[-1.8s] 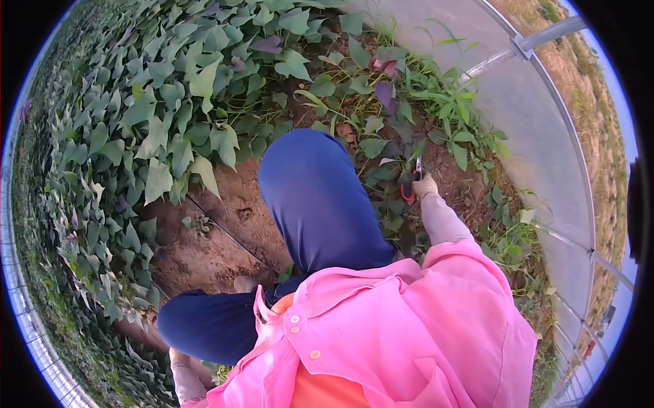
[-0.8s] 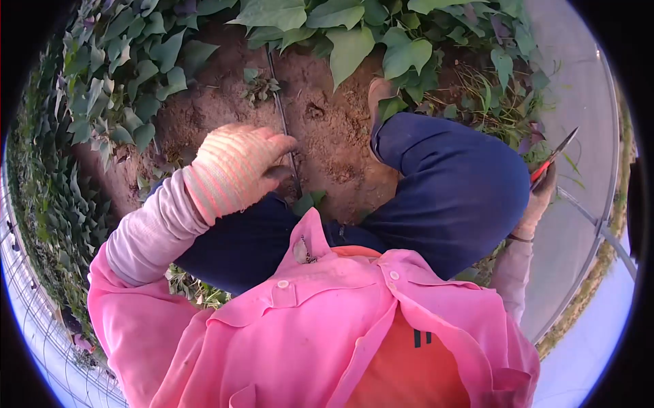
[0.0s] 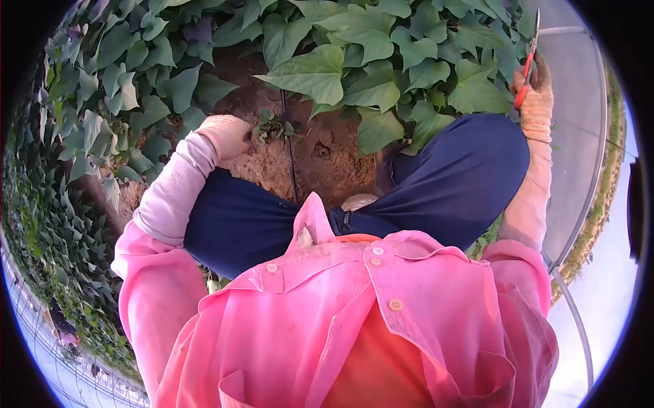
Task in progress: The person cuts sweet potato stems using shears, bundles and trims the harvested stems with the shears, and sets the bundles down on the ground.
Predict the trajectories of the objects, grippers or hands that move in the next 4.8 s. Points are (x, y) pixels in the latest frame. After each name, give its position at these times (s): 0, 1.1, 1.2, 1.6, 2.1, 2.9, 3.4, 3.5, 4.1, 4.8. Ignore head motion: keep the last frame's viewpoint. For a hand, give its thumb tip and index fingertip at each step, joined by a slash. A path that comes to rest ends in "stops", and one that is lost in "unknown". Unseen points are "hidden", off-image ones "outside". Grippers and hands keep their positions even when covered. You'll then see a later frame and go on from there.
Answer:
red-handled shears: (529, 65) (485, 114) (494, 110) (495, 148) (478, 100) (469, 115) (463, 116) (462, 112) (466, 122) (462, 117)
large bundle of sweet potato stems: hidden hidden hidden hidden (432, 73) (418, 68) (411, 66) (412, 66) (407, 65) (407, 51)
left hand: (251, 144)/(245, 134) (385, 103)/(387, 91) (386, 104)/(391, 92) (444, 110)/(439, 101) (453, 51)/(448, 45) (435, 93)/(425, 75) (440, 87)/(432, 77) (440, 89)/(433, 80) (439, 85)/(427, 74) (420, 52)/(420, 50)
right hand: (516, 72)/(529, 53) (487, 106)/(475, 100) (496, 98)/(483, 99) (497, 138)/(488, 137) (478, 91)/(468, 98) (468, 101)/(458, 112) (464, 101)/(450, 110) (462, 96)/(448, 99) (467, 104)/(453, 117) (465, 101)/(448, 110)

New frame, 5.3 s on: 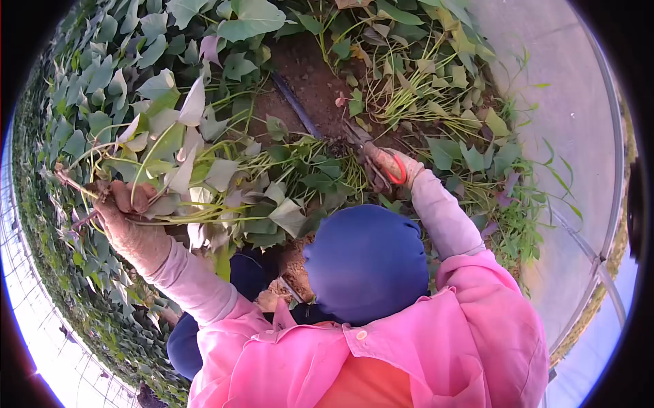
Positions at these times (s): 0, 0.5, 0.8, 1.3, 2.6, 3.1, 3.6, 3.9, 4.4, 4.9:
red-handled shears: (375, 156) (370, 165) (365, 164) (366, 179) (359, 175) (368, 182) (401, 198) (371, 160) (377, 136) (370, 128)
large bundle of sweet potato stems: (174, 194) (259, 152) (266, 158) (275, 166) (260, 185) (257, 194) (145, 272) (185, 321) (291, 173) (315, 136)
left hand: (106, 193)/(116, 178) (320, 138)/(313, 127) (318, 143)/(312, 132) (306, 141)/(298, 128) (272, 160)/(268, 149) (265, 177)/(258, 165) (112, 290)/(102, 276) (159, 319)/(146, 309) (301, 139)/(303, 121) (324, 99)/(327, 85)
right hand: (368, 145)/(362, 165) (365, 153)/(364, 175) (359, 144)/(354, 171) (359, 162)/(360, 190) (347, 159)/(356, 189) (355, 175)/(359, 188) (394, 194)/(390, 197) (364, 149)/(357, 166) (382, 110)/(360, 134) (364, 107)/(358, 128)

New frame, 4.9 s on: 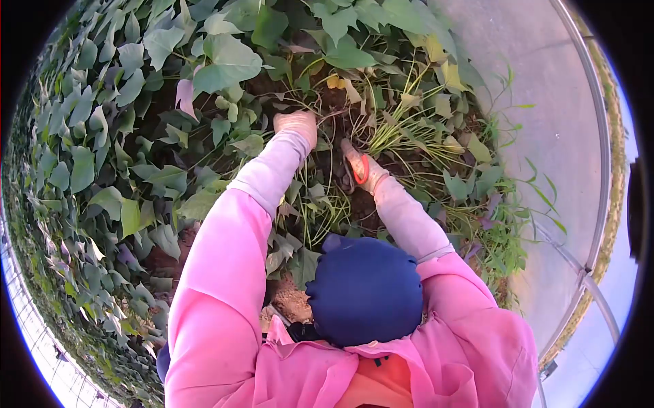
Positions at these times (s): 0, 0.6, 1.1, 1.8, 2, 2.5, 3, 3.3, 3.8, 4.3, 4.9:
red-handled shears: (350, 161) (355, 189) (371, 201) (350, 188) (366, 179) (363, 168) (367, 181) (357, 164) (348, 195) stops
large bundle of sweet potato stems: (296, 173) (296, 182) (294, 179) (297, 188) (296, 188) (300, 189) (279, 200) (277, 200) (276, 203) (275, 205) (254, 222)
small bunch of sweet potato stems: (407, 128) (407, 128) (407, 128) (407, 128) (407, 128) (407, 128) (407, 128) (407, 128) (407, 128) (418, 137) (431, 150)
left hand: (304, 134)/(307, 118) (297, 150)/(299, 141) (290, 144)/(290, 135) (300, 160)/(298, 143) (297, 156)/(295, 135) (298, 162)/(298, 148) (274, 187)/(261, 168) (273, 193)/(259, 175) (267, 196)/(260, 174) (268, 197)/(263, 176) (249, 215)/(240, 191)
right hand: (344, 141)/(339, 162) (343, 177)/(344, 180) (363, 185)/(363, 190) (339, 191)/(346, 186) (354, 173)/(354, 179) (350, 152)/(351, 163) (368, 161)/(357, 177) (359, 141)/(346, 162) (347, 197)/(356, 186) (364, 147)/(374, 135) (376, 145)/(381, 134)

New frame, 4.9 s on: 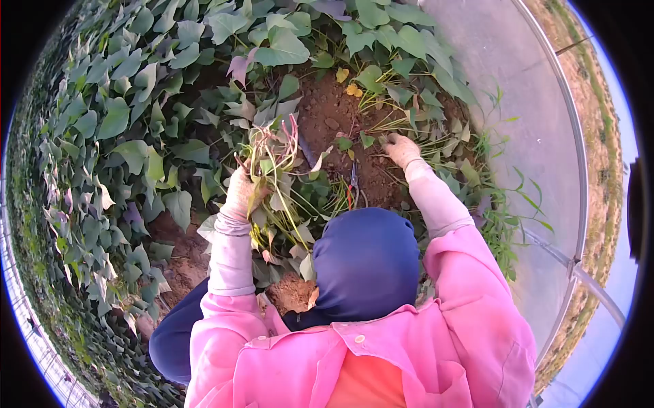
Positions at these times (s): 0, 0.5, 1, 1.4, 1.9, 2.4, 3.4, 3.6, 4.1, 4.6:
large bundle of sweet potato stems: (274, 189) (254, 199) (255, 247) (269, 272) (262, 276) (277, 252) (286, 257) (289, 255) (282, 266) (282, 262)
small bunch of sweet potato stems: (429, 148) (423, 149) (399, 258) outside outside (244, 386) hidden hidden hidden hidden
left hand: (271, 181)/(267, 159) (244, 195)/(237, 174) (222, 256)/(233, 217) (242, 262)/(250, 243) (248, 269)/(239, 238) (276, 249)/(270, 216) (281, 241)/(283, 216) (288, 245)/(279, 213) (286, 250)/(288, 221) (285, 238)/(280, 212)
right hand: (383, 146)/(388, 139) (377, 137)/(383, 131) (415, 123)/(407, 117) (285, 261)/(276, 216) (276, 228)/(263, 211) (288, 202)/(274, 187) (284, 205)/(279, 186) (283, 195)/(285, 174) (265, 230)/(266, 213) (274, 236)/(272, 221)

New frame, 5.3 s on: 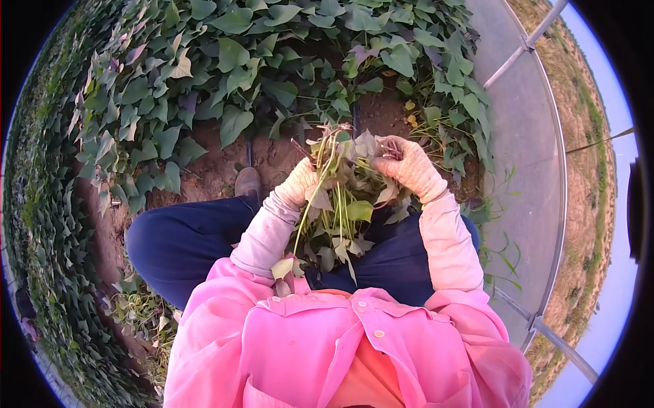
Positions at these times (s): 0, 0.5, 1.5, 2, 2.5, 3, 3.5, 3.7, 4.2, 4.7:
large bundle of sweet potato stems: (332, 192) (341, 199) (336, 181) (340, 197) (338, 192) (339, 182) (344, 180) (346, 183) (346, 190) (335, 199)
left hand: (343, 185)/(348, 159) (354, 189)/(359, 160) (337, 161)/(340, 147) (350, 183)/(351, 155) (342, 181)/(343, 155) (345, 166)/(344, 151) (340, 164)/(342, 153) (340, 171)/(339, 155) (340, 191)/(343, 177) (338, 197)/(343, 179)
right hand: (376, 162)/(376, 151) (357, 170)/(355, 156) (381, 154)/(381, 148) (349, 175)/(347, 165) (359, 160)/(355, 153) (369, 145)/(366, 141) (376, 139)/(372, 136) (374, 140)/(370, 137) (362, 154)/(353, 148) (346, 151)/(343, 150)

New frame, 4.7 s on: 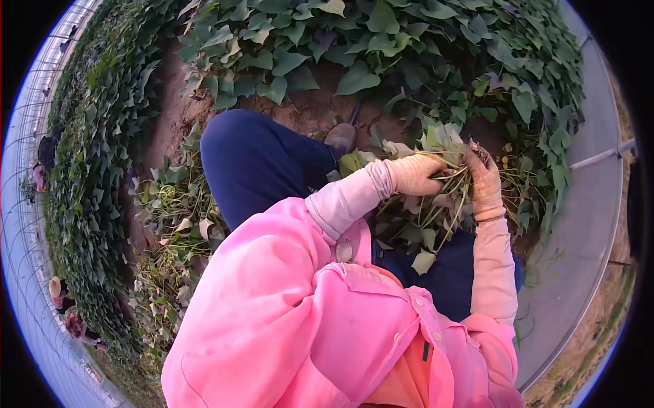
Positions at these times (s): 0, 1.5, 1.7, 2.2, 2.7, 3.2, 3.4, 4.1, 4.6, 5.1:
large bundle of sweet potato stems: (437, 186) (438, 149) (408, 130) (422, 99) (396, 20) (142, 59) (99, 207) (200, 230) (217, 225) (208, 224)
left hand: (440, 185)/(449, 173) (444, 148)/(451, 122) (434, 113)/(427, 79) (438, 53)/(379, 4) (387, 47)/outside (130, 25)/outside (66, 177)/(58, 148) (212, 228)/(196, 223) (245, 229)/(226, 232) (225, 215)/(222, 211)
right hand: (469, 149)/(463, 149) (485, 106)/(473, 71) (453, 139)/(420, 89) (455, 66)/(459, 50) (477, 60)/(485, 26) outside (367, 10)/outside (344, 73)/(352, 54) (338, 72)/(344, 51) (454, 98)/(453, 91)

